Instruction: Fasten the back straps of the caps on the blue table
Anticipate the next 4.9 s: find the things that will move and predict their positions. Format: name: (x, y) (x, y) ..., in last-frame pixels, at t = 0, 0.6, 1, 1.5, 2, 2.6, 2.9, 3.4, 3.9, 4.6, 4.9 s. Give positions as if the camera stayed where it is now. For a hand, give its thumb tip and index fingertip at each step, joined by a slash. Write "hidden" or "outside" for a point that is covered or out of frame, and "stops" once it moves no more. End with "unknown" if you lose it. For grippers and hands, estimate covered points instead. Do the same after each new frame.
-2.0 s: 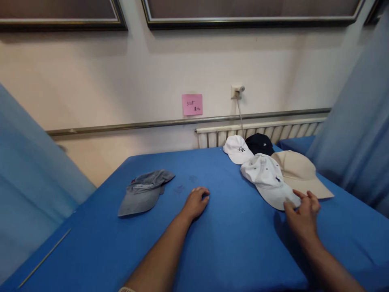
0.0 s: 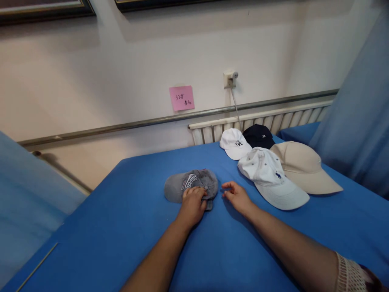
grey baseball cap with white lettering: (192, 184) (207, 195) (206, 189) (210, 185) (207, 186) stops
left hand: (205, 203)/(209, 195) (205, 217)/(199, 219) (190, 192)/(190, 189) (210, 208)/(215, 197) (202, 191)/(208, 191) (206, 193)/(204, 185) (216, 197)/(212, 189) (216, 197)/(210, 189) (212, 194)/(210, 189) (212, 193)/(211, 191) (222, 205)/(218, 198)
right hand: (225, 193)/(222, 188) (228, 196)/(219, 186) (221, 187)/(225, 194) (229, 183)/(229, 179) (223, 204)/(212, 200) (222, 193)/(221, 192) (218, 197)/(218, 194) (218, 202)/(214, 196) (218, 199)/(215, 194) (219, 198)/(217, 192) (219, 197)/(218, 191)

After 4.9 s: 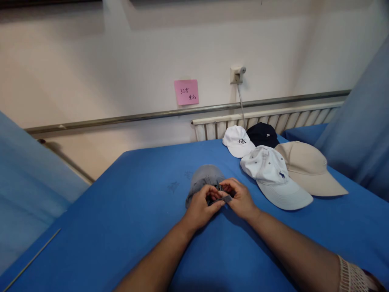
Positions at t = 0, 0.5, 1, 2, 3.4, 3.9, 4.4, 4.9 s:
left hand: (223, 201)/(219, 194) (213, 189)/(213, 188) (214, 189)/(211, 195) (214, 191)/(212, 198) (218, 194)/(214, 198) (218, 196)/(218, 190) (220, 203)/(221, 200) (215, 203)/(218, 197)
right hand: (220, 193)/(219, 187) (220, 192)/(219, 186) (220, 193)/(219, 187) (218, 196)/(218, 189) (217, 199)/(215, 193) (220, 196)/(221, 196) (220, 196)/(222, 200) (224, 190)/(226, 194)

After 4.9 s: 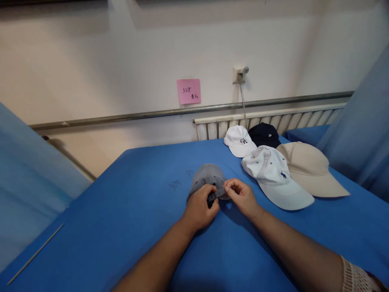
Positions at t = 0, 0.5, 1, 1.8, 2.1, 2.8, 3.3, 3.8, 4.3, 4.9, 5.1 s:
left hand: (216, 201)/(219, 196) (216, 200)/(219, 195) (220, 195)/(218, 199) (216, 191)/(210, 192) (217, 192)/(212, 193) (217, 191)/(215, 193) (217, 196)/(211, 200) (219, 201)/(213, 204) (216, 195)/(213, 196) (218, 193)/(217, 189) (219, 194)/(218, 190)
right hand: (225, 189)/(227, 193) (227, 186)/(228, 191) (226, 188)/(226, 192) (218, 200)/(215, 192) (217, 200)/(216, 194) (218, 200)/(219, 194) (217, 202)/(217, 196) (215, 207)/(215, 200) (217, 201)/(218, 194) (219, 196)/(219, 190) (219, 198)/(218, 191)

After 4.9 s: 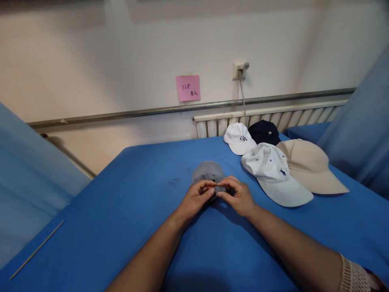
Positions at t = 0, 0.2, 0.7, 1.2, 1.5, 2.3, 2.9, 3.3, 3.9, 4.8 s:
grey baseball cap with white lettering: (208, 176) (208, 176) (208, 177) (209, 178) (209, 178) (209, 178) (208, 181) (210, 184) (212, 187) (213, 197)
left hand: (217, 190)/(216, 186) (218, 191)/(217, 188) (222, 198)/(221, 190) (219, 197)/(218, 194) (218, 196)/(217, 191) (221, 200)/(220, 197) (219, 205)/(221, 205) (203, 189)/(204, 190) (207, 199)/(207, 199) (211, 212)/(214, 207)
right hand: (218, 193)/(218, 187) (218, 195)/(216, 189) (220, 191)/(219, 186) (222, 188)/(223, 184) (222, 192)/(221, 192) (225, 187)/(223, 186) (218, 199)/(219, 201) (222, 195)/(219, 193) (231, 185)/(227, 184) (223, 192)/(221, 193)

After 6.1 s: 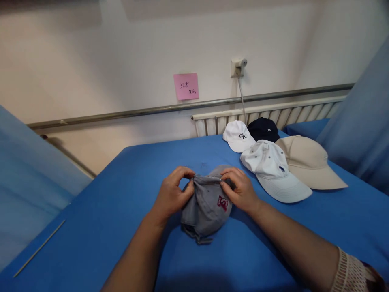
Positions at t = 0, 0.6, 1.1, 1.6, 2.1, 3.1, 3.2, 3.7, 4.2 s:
grey baseball cap with white lettering: (207, 203) (204, 200) (203, 200) (195, 195) (196, 190) (197, 189) (198, 186) (224, 156) (226, 158)
left hand: (191, 183)/(196, 177) (185, 183)/(192, 175) (184, 180)/(188, 173) (177, 172)/(179, 164) (174, 170)/(176, 163) (172, 169)/(176, 163) (173, 169)/(174, 160) (188, 178)/(191, 171) (197, 188)/(201, 182)
right hand: (223, 184)/(220, 183) (225, 183)/(222, 180) (224, 186)/(225, 187) (220, 190)/(222, 187) (220, 189)/(224, 191) (222, 184)/(227, 189) (223, 182)/(228, 186) (239, 166)/(244, 168) (240, 168)/(246, 171)

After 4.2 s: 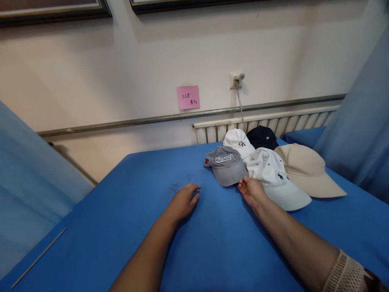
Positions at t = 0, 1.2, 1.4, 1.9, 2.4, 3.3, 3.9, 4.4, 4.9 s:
left hand: (199, 195)/(203, 190) (200, 197)/(204, 194) (200, 197)/(204, 194) (199, 200)/(202, 192) (196, 177)/(180, 147) (187, 163)/(168, 143) (187, 165)/(169, 144) (189, 175)/(181, 156) (194, 194)/(194, 186)
right hand: (241, 176)/(246, 178) (239, 181)/(239, 181) (239, 184)/(238, 183) (232, 196)/(230, 191) (247, 161)/(271, 133) (240, 153)/(249, 129) unknown

